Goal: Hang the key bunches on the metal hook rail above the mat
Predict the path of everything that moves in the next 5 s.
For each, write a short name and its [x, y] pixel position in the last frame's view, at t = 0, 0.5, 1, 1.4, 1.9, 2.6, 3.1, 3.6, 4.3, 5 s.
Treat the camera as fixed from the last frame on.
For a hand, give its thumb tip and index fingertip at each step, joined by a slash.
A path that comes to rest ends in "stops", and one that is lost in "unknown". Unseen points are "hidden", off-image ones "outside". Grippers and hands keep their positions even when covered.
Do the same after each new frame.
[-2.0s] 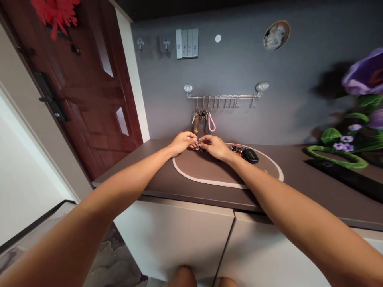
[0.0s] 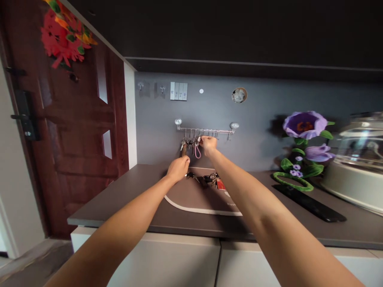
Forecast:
black-headed key bunch: hidden hidden hidden hidden [193, 175] [190, 174] [190, 173] [191, 170] [192, 168] [195, 163]
left hand: [188, 161]/[190, 162] [188, 162]/[190, 164] [187, 162]/[188, 164] [187, 164]/[189, 164] [188, 172]/[190, 169] [191, 176]/[190, 173] [189, 170]/[190, 167] [191, 164]/[191, 162] [191, 162]/[192, 163] [194, 167]/[195, 168]

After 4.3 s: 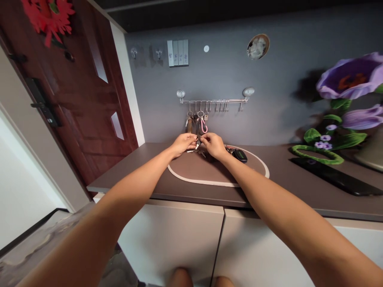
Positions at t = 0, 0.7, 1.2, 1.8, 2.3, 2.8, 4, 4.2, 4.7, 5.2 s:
black-headed key bunch: [199, 143] [202, 138] [206, 135] [213, 116] [211, 116] stops
left hand: [197, 137]/[198, 138] [200, 142]/[201, 144] [195, 142]/[198, 146] [195, 142]/[198, 145] [195, 141]/[197, 145] [193, 141]/[196, 145] [193, 147]/[195, 145] [194, 150]/[195, 149] [194, 150]/[194, 152] [193, 144]/[194, 147]
right hand: [202, 139]/[200, 140] [204, 132]/[203, 134] [208, 130]/[207, 132] [216, 110]/[214, 113] [215, 111]/[212, 112] [214, 116]/[213, 116] [202, 147]/[199, 144] [201, 148]/[198, 147] stops

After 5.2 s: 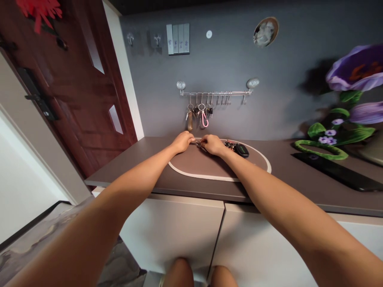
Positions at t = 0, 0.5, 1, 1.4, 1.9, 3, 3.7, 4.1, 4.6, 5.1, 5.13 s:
silver keys on a ring: [198, 143] [198, 140] [200, 134] [202, 132] [205, 131] [218, 109] [216, 111] [217, 114] stops
left hand: [194, 138]/[194, 142] [193, 131]/[196, 134] [193, 129]/[196, 131] [197, 133]/[200, 133] [201, 135]/[203, 137] [204, 138]/[206, 142] [204, 138]/[206, 142] [204, 138]/[204, 143] [203, 141]/[205, 143] [214, 143]/[208, 147] [215, 144]/[208, 149]
right hand: [202, 144]/[200, 144] [201, 136]/[201, 136] [202, 129]/[203, 132] [203, 126]/[205, 129] [207, 124]/[208, 128] [223, 102]/[223, 104] [221, 106]/[220, 107] [220, 109]/[219, 110] [220, 116]/[221, 112] [224, 129]/[223, 126] [225, 130]/[223, 127]

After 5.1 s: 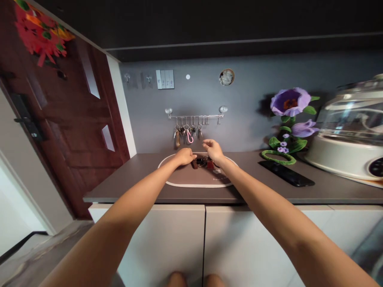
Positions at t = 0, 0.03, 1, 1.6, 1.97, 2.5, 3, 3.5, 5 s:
keys with brown leather fob: [197, 162] [197, 162] [192, 161] [190, 149] [190, 146] [193, 147] [194, 147] [200, 150] [204, 136]
left hand: [197, 156]/[192, 160] [197, 157]/[193, 161] [195, 158]/[194, 161] [188, 140]/[191, 140] [185, 136]/[189, 135] [188, 138]/[192, 138] [184, 140]/[185, 139] [195, 149]/[197, 150] [196, 149]/[198, 153]
right hand: [204, 145]/[203, 142] [204, 145]/[203, 143] [203, 152]/[199, 151] [201, 152]/[198, 150] [199, 148]/[197, 147] [197, 150]/[196, 149] [201, 146]/[200, 148] [208, 142]/[207, 145] [207, 125]/[208, 130]

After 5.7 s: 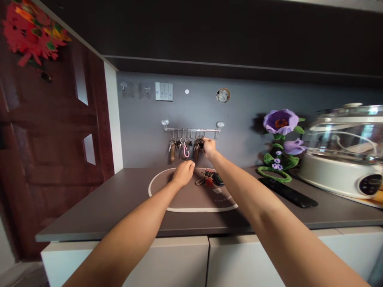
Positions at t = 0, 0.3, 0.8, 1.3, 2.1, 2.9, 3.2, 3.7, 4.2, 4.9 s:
dark metal key bunch: [206, 175] [206, 175] [206, 175] [206, 175] [206, 175] [206, 175] [203, 174] [202, 173] [198, 172] [197, 167]
left hand: [193, 164]/[195, 169] [193, 164]/[194, 169] [193, 165]/[194, 170] [193, 166]/[194, 172] [197, 172]/[198, 173] [194, 173]/[196, 174] [194, 172]/[195, 174] [192, 170]/[194, 172] [189, 167]/[191, 169] [193, 162]/[194, 164]

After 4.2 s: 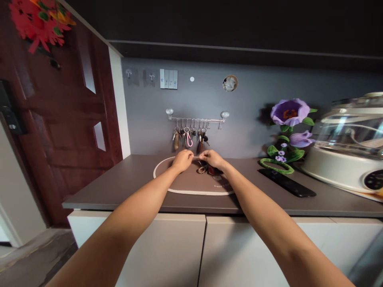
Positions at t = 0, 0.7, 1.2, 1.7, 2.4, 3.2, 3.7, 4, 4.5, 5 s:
dark metal key bunch: [200, 160] [199, 156] [199, 154] [197, 150] [206, 137] [206, 135] [207, 137] stops
left hand: [192, 155]/[194, 157] [195, 150]/[197, 153] [197, 148]/[197, 152] [195, 146]/[195, 150] [194, 149]/[196, 153] [194, 149]/[196, 154] [193, 149]/[195, 154] [195, 151]/[196, 157] [197, 156]/[198, 159] [198, 159]/[199, 161]
right hand: [198, 157]/[199, 160] [199, 148]/[200, 150] [201, 143]/[201, 146] [199, 147]/[199, 148] [206, 133]/[207, 136] [209, 128]/[209, 129] [209, 131]/[209, 131] [210, 135]/[210, 134] [215, 148]/[215, 146] [215, 169]/[220, 164]

